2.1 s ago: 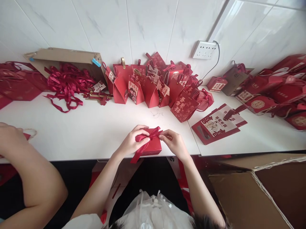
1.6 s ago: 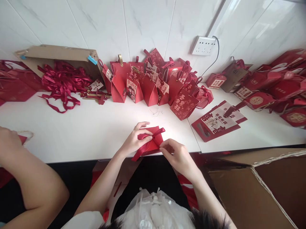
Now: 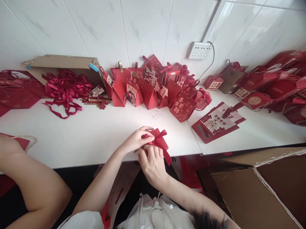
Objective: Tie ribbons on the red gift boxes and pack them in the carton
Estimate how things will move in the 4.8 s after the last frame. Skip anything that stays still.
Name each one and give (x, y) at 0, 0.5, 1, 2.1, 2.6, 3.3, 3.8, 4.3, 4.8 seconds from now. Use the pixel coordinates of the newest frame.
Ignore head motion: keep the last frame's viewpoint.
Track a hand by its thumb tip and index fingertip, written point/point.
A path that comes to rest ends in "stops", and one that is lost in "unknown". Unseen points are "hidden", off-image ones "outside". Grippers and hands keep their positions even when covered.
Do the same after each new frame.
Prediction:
plain red gift box with ribbon bow: (157, 141) (156, 140) (157, 140) (153, 142) (152, 145) (153, 143) (155, 141) stops
left hand: (154, 137)/(154, 142) (154, 139)/(154, 141) (155, 137)/(155, 139) (152, 142)/(152, 137) (92, 152)/(97, 145) (140, 133)/(138, 143) (142, 133)/(140, 142) (149, 146)/(143, 155) (154, 136)/(155, 137)
right hand: (143, 152)/(139, 150) (143, 149)/(139, 146) (151, 156)/(146, 156) (157, 130)/(162, 136) (157, 133)/(162, 141) (162, 133)/(167, 142) (168, 131)/(169, 140) (168, 141)/(175, 152) (164, 149)/(160, 161)

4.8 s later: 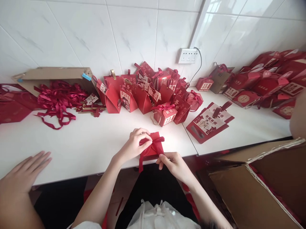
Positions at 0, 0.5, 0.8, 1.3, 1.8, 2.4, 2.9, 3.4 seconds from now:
plain red gift box with ribbon bow: (152, 146) (152, 144) (150, 144) (149, 144) (151, 144) (152, 145) (170, 142) (237, 159)
left hand: (149, 140)/(150, 141) (150, 140)/(150, 142) (143, 138)/(142, 133) (139, 139)/(135, 149) (140, 141)/(140, 152) (133, 155)/(133, 162) (166, 150)/(166, 152) (194, 136)/(194, 137)
right hand: (159, 152)/(156, 165) (159, 155)/(155, 166) (170, 137)/(168, 149) (157, 132)/(164, 141) (162, 136)/(161, 135) (154, 158)/(154, 129) (168, 153)/(183, 128) (227, 172)/(283, 155)

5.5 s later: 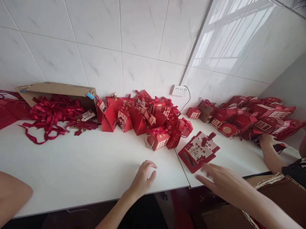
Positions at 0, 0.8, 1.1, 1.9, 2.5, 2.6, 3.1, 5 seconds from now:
red gift box with gold characters, bow and rope handles: (158, 138) (131, 175) (130, 175) (133, 178) (153, 171) (170, 177) outside hidden
left hand: (154, 171)/(157, 170) (111, 167)/(114, 161) (113, 163)/(114, 169) (121, 170)/(114, 183) (157, 192)/(161, 195) (171, 193)/(172, 194) (261, 226)/(265, 223) (147, 171)/(150, 166)
right hand: (190, 170)/(194, 169) (145, 165)/(135, 147) (143, 169)/(147, 176) (142, 164)/(149, 174) (151, 189)/(167, 159) (170, 195)/(189, 168) outside unknown

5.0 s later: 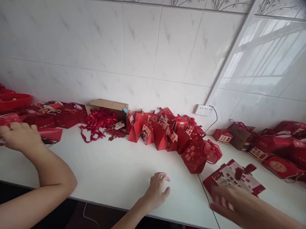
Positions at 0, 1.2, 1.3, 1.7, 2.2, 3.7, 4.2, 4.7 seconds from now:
small triangular red box with couple picture: (147, 133) (148, 184) (151, 184) (144, 132) (146, 131) stops
red wedding gift bag with window and strap: (229, 183) (229, 183) (229, 183) (229, 183) (229, 183) (237, 203) outside outside
left hand: (167, 190)/(171, 185) (147, 173)/(148, 169) (149, 171)/(149, 172) (145, 129)/(144, 126) (157, 135)/(155, 127) (241, 200)/(224, 181) unknown

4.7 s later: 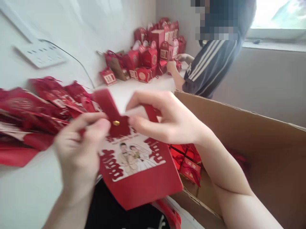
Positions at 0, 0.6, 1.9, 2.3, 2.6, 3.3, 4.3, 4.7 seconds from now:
red wedding gift bag with window and strap: (135, 156) (78, 221) outside outside outside outside outside outside
left hand: (104, 120)/(104, 118) outside/(22, 170) outside outside outside outside outside outside
right hand: (132, 119)/(128, 121) (51, 182)/(77, 177) outside outside outside outside outside outside

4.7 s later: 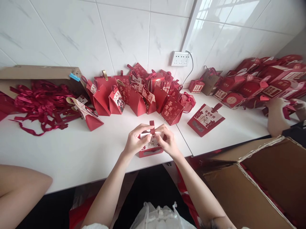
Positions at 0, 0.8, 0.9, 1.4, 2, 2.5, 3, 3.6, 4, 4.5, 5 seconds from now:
red wedding gift bag with window and strap: (151, 143) (151, 144) (151, 144) (151, 143) (165, 177) (170, 184) (173, 186) (175, 187) (177, 193) (178, 195) (248, 173)
left hand: (152, 134)/(155, 129) (151, 134)/(155, 128) (151, 133)/(154, 128) (150, 130)/(149, 124) (159, 146)/(155, 142) (166, 152)/(160, 153) (168, 153)/(161, 156) (169, 152)/(163, 152) (170, 155)/(165, 155) (172, 156)/(166, 154) (261, 156)/(249, 151)
right hand: (155, 134)/(154, 136) (155, 134)/(154, 135) (155, 134)/(154, 135) (154, 133)/(154, 136) (168, 138)/(163, 141) (172, 137)/(174, 150) (175, 134)/(178, 142) (180, 143)/(176, 142) (187, 140)/(173, 143) (187, 142)/(175, 144) (257, 207)/(245, 164)

